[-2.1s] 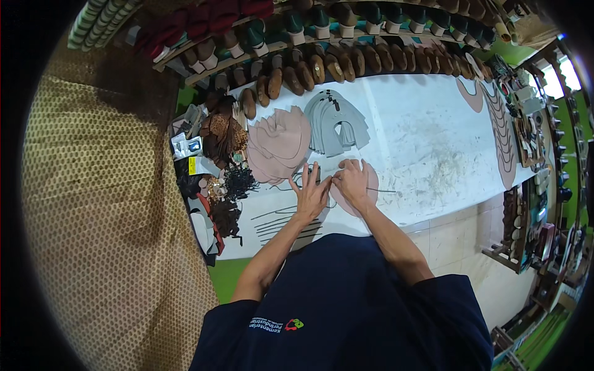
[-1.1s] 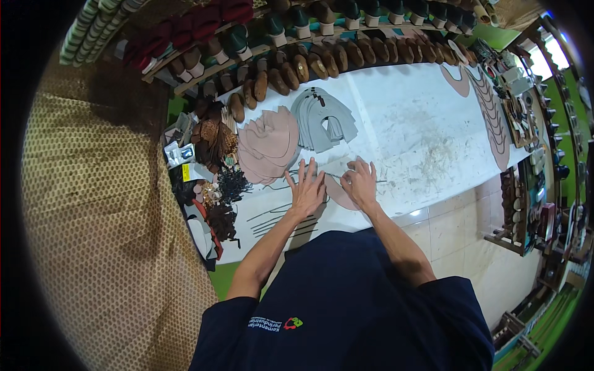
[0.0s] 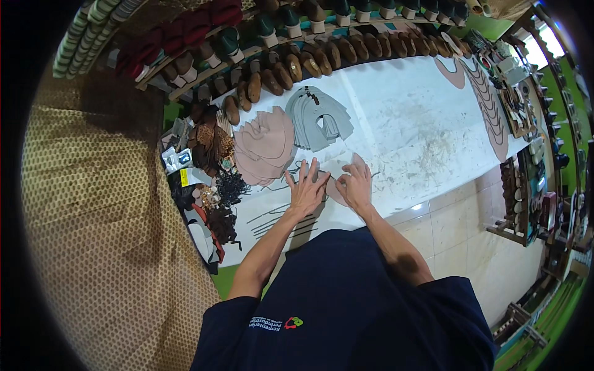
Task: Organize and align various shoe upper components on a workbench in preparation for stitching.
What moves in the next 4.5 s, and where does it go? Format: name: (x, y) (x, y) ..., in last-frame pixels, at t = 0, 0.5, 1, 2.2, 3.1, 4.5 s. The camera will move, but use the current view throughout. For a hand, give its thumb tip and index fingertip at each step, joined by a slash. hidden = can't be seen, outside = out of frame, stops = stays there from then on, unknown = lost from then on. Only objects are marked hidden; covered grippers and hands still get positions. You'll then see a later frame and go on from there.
pink U-shaped shoe upper: (338, 195) (337, 194) (336, 193) (343, 198) (345, 197) (351, 196)
thin black reinforcement strip: (333, 178) (333, 179) (332, 179) (339, 185) (342, 185) (347, 182)
left hand: (323, 186)/(330, 174) (321, 186)/(329, 174) (321, 187)/(331, 173) (329, 192)/(335, 181) (334, 196)/(339, 183) (343, 199)/(343, 183)
right hand: (338, 182)/(339, 181) (336, 183)/(339, 182) (337, 182)/(339, 181) (348, 191)/(349, 190) (350, 188)/(351, 187) (359, 186)/(360, 175)

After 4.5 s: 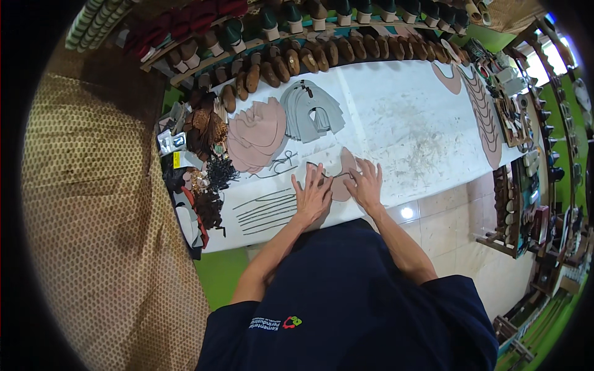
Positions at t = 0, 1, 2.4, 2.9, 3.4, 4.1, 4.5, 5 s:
left hand: (331, 192)/(332, 177) (331, 194)/(332, 177) (334, 197)/(337, 176) (334, 194)/(340, 174) (336, 194)/(341, 172) (337, 193)/(343, 171) stops
right hand: (347, 181)/(349, 170) (359, 172)/(362, 170) (350, 169)/(351, 166) (349, 165)/(351, 162) (345, 163)/(346, 159) stops

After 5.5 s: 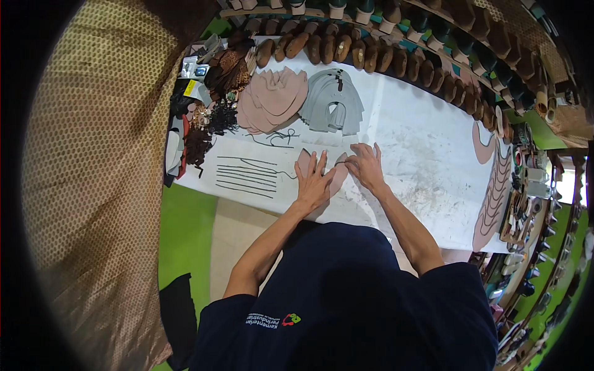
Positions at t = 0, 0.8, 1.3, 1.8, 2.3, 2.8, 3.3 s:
left hand: (326, 185)/(335, 169) (333, 179)/(337, 167) (334, 175)/(337, 165) stops
right hand: (347, 165)/(348, 160) (343, 158)/(345, 157) (344, 158)/(346, 157) (343, 158)/(349, 155) (347, 159)/(351, 156) (345, 154)/(350, 153) (349, 153)/(353, 153)

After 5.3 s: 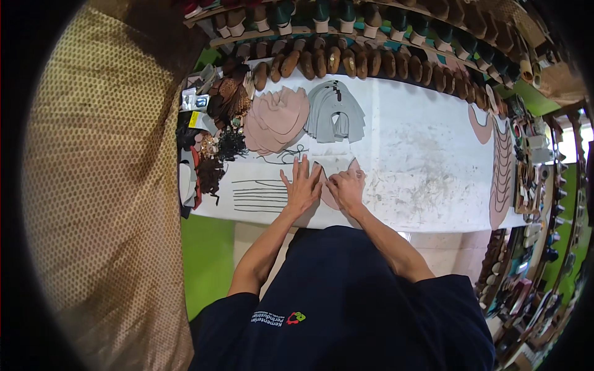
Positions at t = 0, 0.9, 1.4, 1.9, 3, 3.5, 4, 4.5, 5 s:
pink U-shaped shoe upper: (332, 199) (328, 193) (328, 193) (331, 193) (336, 193) (368, 196) (435, 219) (466, 204) (478, 175)
thin black reinforcement strip: (334, 185) (333, 181) (331, 182) (331, 183) (337, 183) (368, 185) (437, 209) (467, 196) (478, 166)
left hand: (320, 185)/(320, 167) (318, 181)/(321, 161) (317, 182)/(318, 157) (315, 183)/(311, 171) (319, 177)/(315, 177) (345, 178)/(342, 176) (416, 196)/(413, 193) (447, 186)/(444, 183) (458, 160)/(455, 158)
right hand: (328, 182)/(331, 180) (320, 184)/(325, 173) (337, 191)/(351, 177) (355, 182)/(362, 179) (361, 181)/(365, 182) (389, 187)/(392, 188) (446, 211)/(448, 209) (474, 198)/(476, 197) (485, 170)/(486, 168)

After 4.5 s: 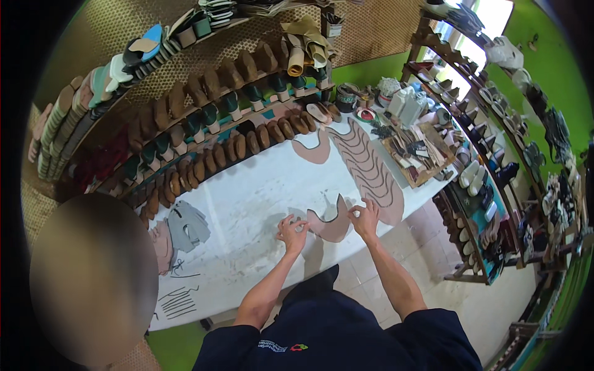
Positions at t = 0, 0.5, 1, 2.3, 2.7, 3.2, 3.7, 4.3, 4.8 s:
pink U-shaped shoe upper: (331, 230) (330, 195) (323, 173) (319, 166) stops
thin black reinforcement strip: (329, 222) (326, 187) (319, 165) (314, 159) stops
left hand: (309, 226)/(305, 225) (310, 195)/(307, 195) (301, 174)/(299, 174) (295, 167)/(291, 168) (313, 175)/(304, 170) (316, 178)/(300, 166) (319, 222)/(302, 204) (287, 267)/(266, 251) unknown
right hand: (348, 215)/(350, 212) (344, 181)/(345, 178) (336, 161)/(337, 159) (331, 155)/(333, 151) (327, 167)/(326, 159) (333, 174)/(334, 164) (336, 214)/(340, 214) (319, 254)/(320, 251) (274, 271)/(276, 268)

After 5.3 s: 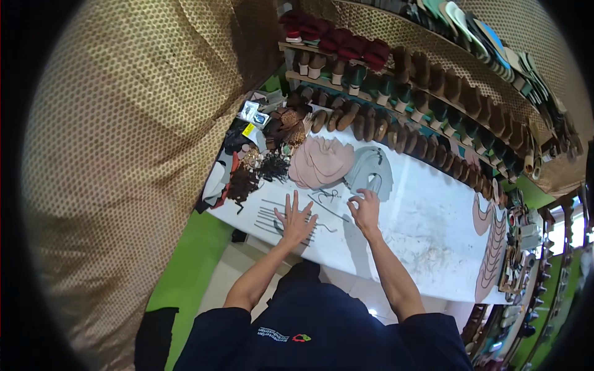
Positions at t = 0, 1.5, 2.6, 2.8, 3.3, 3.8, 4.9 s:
pink U-shaped shoe upper: (320, 160) (349, 130) (370, 251) (369, 255) (368, 254) (373, 254) (373, 254)
thin black reinforcement strip: (302, 215) (302, 215) (302, 215) (302, 215) (302, 215) (307, 217) (370, 254)
left hand: (318, 217)/(312, 204) (326, 189)/(325, 174) (345, 252)/(351, 244) (348, 257)/(353, 250) (302, 210)/(301, 203) (288, 203)/(289, 197) (348, 247)/(349, 245)
right hand: (351, 204)/(353, 202) (360, 115)/(362, 114) (369, 267)/(372, 264) (371, 272)/(373, 269) (367, 253)/(368, 252) (336, 233)/(337, 231) (389, 273)/(390, 272)

